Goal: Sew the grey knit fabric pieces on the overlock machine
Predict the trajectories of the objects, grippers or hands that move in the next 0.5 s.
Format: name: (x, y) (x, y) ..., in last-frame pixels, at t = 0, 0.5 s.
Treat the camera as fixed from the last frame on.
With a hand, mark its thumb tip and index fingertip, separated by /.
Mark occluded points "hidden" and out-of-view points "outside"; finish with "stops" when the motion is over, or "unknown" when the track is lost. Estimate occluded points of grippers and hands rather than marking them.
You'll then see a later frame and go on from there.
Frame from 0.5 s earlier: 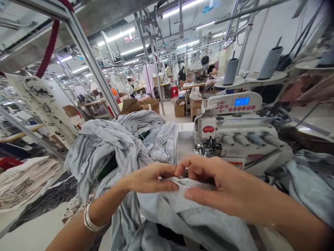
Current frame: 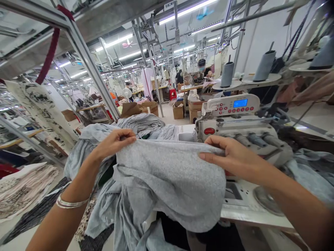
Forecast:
left hand: (136, 139)/(131, 145) (147, 138)/(149, 139)
right hand: (201, 153)/(209, 156) (206, 160)/(205, 161)

